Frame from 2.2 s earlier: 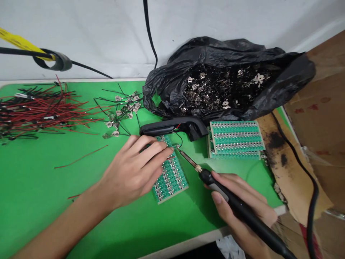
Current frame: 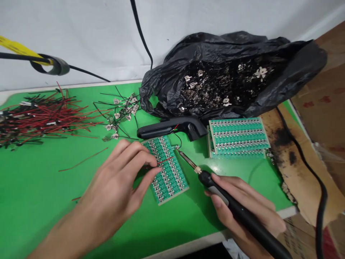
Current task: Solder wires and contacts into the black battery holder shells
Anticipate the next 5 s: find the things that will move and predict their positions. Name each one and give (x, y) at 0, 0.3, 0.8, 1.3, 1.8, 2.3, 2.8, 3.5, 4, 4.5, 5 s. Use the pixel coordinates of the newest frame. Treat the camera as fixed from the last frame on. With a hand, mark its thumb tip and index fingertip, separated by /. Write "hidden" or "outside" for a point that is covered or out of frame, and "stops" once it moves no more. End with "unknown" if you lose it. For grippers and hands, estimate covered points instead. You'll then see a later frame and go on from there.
short red wire: (164, 161) (164, 160) (163, 159) (167, 152) (167, 151) stops
left hand: (158, 166)/(157, 167) (157, 166)/(158, 167) (152, 165)/(157, 167) (152, 161)/(161, 156) (155, 154)/(158, 151) (156, 155)/(160, 151) (159, 157)/(160, 152) (156, 155)/(162, 153) (157, 154)/(161, 152) (159, 158)/(161, 152) (159, 158)/(161, 153)

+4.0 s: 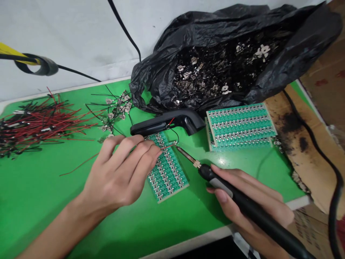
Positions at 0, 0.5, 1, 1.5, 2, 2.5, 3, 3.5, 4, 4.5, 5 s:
black soldering iron: (238, 199) (238, 198) (239, 198) (241, 198) (240, 199) (243, 199) (241, 199) (241, 198) (242, 198) (249, 199) (260, 205)
right hand: (214, 187)/(207, 170) (214, 185)/(207, 169) (215, 188)/(210, 170) (215, 189)/(212, 169) (215, 190)/(209, 171) (219, 189)/(213, 171) (217, 190)/(212, 171) (217, 192)/(212, 170) (218, 188)/(213, 171) (224, 187)/(218, 172) (232, 193)/(227, 178)

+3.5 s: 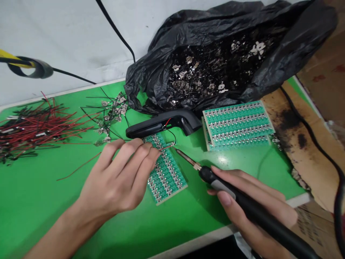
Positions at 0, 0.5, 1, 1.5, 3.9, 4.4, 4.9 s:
black soldering iron: (239, 199) (240, 199) (247, 199) (259, 205) hidden hidden hidden
short red wire: (163, 148) (163, 148) (163, 148) (162, 149) (151, 155) stops
tiny green switch board: (169, 145) (169, 145) (169, 145) (169, 145) (161, 151) (161, 153) (159, 154)
left hand: (155, 158)/(155, 152) (155, 157)/(155, 153) (155, 158)/(155, 152) (151, 157)/(155, 152) (136, 165)/(140, 159) (139, 167)/(142, 163) (146, 164)/(146, 155)
right hand: (216, 192)/(210, 171) (216, 189)/(210, 171) (222, 188)/(216, 172) (231, 193)/(225, 178) unknown

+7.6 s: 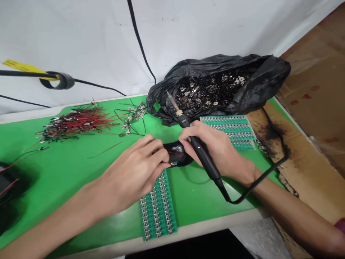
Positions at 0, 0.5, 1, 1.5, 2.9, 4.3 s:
left hand: (167, 161)/(165, 167) (165, 167)/(169, 165) (166, 166)/(169, 167) (164, 165)/(169, 166) (167, 163)/(169, 162) (165, 168)/(169, 172)

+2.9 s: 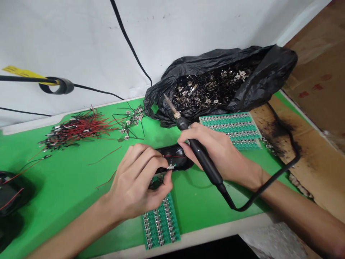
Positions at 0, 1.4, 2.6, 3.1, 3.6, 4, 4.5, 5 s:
black soldering iron: (196, 147) (198, 150) (203, 160) (203, 160) (202, 162) (202, 160) (202, 161) (203, 163)
black battery holder shell: (170, 157) (168, 158) (164, 152) (165, 152) (164, 152) (164, 149) stops
short red wire: hidden hidden (149, 141) (147, 147) (146, 152) (147, 148) (146, 146) (150, 144)
tiny green switch board: (171, 167) (172, 168) (160, 161) (163, 164) (165, 163) (162, 159) (160, 159) (161, 162)
left hand: (166, 167)/(168, 167) (165, 173)/(169, 177) (158, 164)/(158, 162) (159, 167)/(158, 166) (163, 166)/(161, 164) (161, 164)/(161, 161) (159, 166)/(161, 160) (158, 165)/(163, 163)
right hand: (183, 148)/(179, 145) (184, 147)/(179, 146) (188, 152)/(184, 153) (189, 151)/(185, 153) (189, 152)/(185, 153) (189, 152)/(185, 152) (188, 155)/(183, 153) (188, 156)/(182, 153)

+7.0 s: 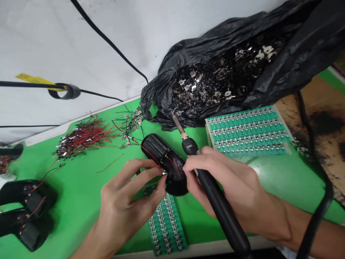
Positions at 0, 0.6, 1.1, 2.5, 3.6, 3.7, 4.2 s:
left hand: (162, 175)/(164, 176) (160, 175)/(166, 176) (160, 175)/(165, 177) (160, 172)/(164, 175) (161, 169)/(157, 172) (162, 169)/(158, 172) (158, 164)/(153, 169)

